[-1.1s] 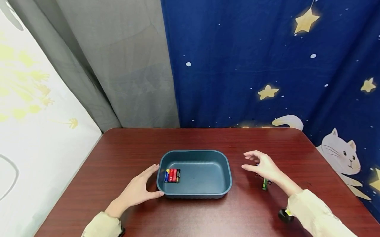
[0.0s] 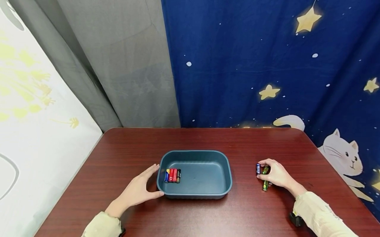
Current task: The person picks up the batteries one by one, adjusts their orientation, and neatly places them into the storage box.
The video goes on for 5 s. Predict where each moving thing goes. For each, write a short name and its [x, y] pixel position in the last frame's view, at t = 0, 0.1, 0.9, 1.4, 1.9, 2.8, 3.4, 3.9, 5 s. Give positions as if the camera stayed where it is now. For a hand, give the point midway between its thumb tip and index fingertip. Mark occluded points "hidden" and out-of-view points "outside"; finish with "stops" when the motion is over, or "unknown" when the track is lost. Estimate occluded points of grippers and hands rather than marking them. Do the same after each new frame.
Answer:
blue battery with white lettering: [258, 169] [258, 169] [258, 160] [238, 151] [214, 153] [190, 165] [184, 167] [182, 173] [183, 174]
right hand: [255, 171] [255, 171] [254, 163] [235, 153] [211, 155] [186, 167] [180, 169] [178, 175] [178, 175]

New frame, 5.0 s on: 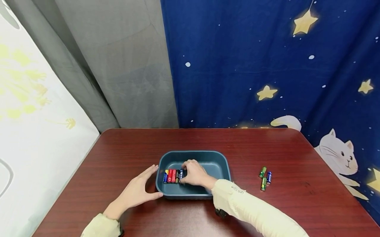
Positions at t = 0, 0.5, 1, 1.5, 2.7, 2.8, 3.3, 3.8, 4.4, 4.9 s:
green battery: [263, 172] [263, 172] [263, 172] [263, 172] [263, 171] [263, 171] [262, 168] [245, 151] [208, 155] [191, 163]
right hand: [177, 175] [182, 167] [217, 155] [256, 156] [261, 173] [261, 173] [259, 170] [242, 154] [205, 157] [188, 166]

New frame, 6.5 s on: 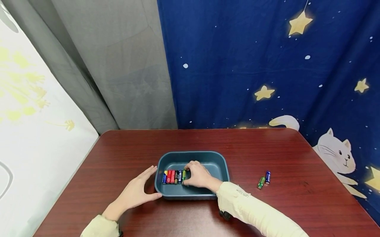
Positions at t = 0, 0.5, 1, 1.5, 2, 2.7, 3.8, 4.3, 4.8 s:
blue battery with white lettering: [268, 177] [268, 177] [268, 177] [268, 177] [268, 177] [268, 177] [267, 172] [254, 161] [222, 158]
right hand: [180, 177] [189, 167] [220, 155] [249, 164] [260, 178] [267, 180] [265, 175] [251, 163] [219, 160]

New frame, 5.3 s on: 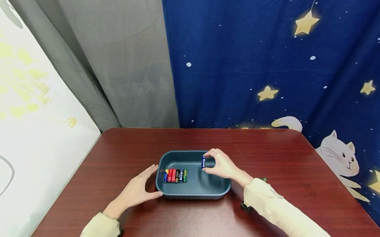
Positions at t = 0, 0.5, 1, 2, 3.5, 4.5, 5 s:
blue battery with white lettering: [203, 163] [191, 168] [190, 175] stops
green battery: [264, 180] [264, 180] [264, 180] [264, 180] [264, 180] [263, 183] [257, 173]
right hand: [200, 164] [187, 170] [186, 176] [187, 173] [258, 177] [259, 186] [254, 175]

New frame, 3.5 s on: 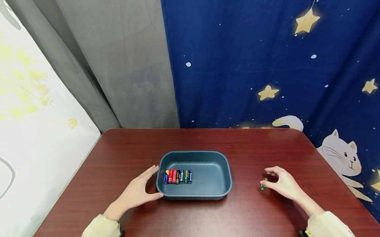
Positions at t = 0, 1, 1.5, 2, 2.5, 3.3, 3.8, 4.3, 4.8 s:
green battery: [264, 184] [264, 184] [258, 174] [244, 159] [221, 157] [197, 166] [194, 172] [194, 176] [193, 176]
right hand: [259, 177] [260, 186] [255, 176] [241, 161] [217, 159] [194, 168] [191, 174] [191, 177] [190, 177]

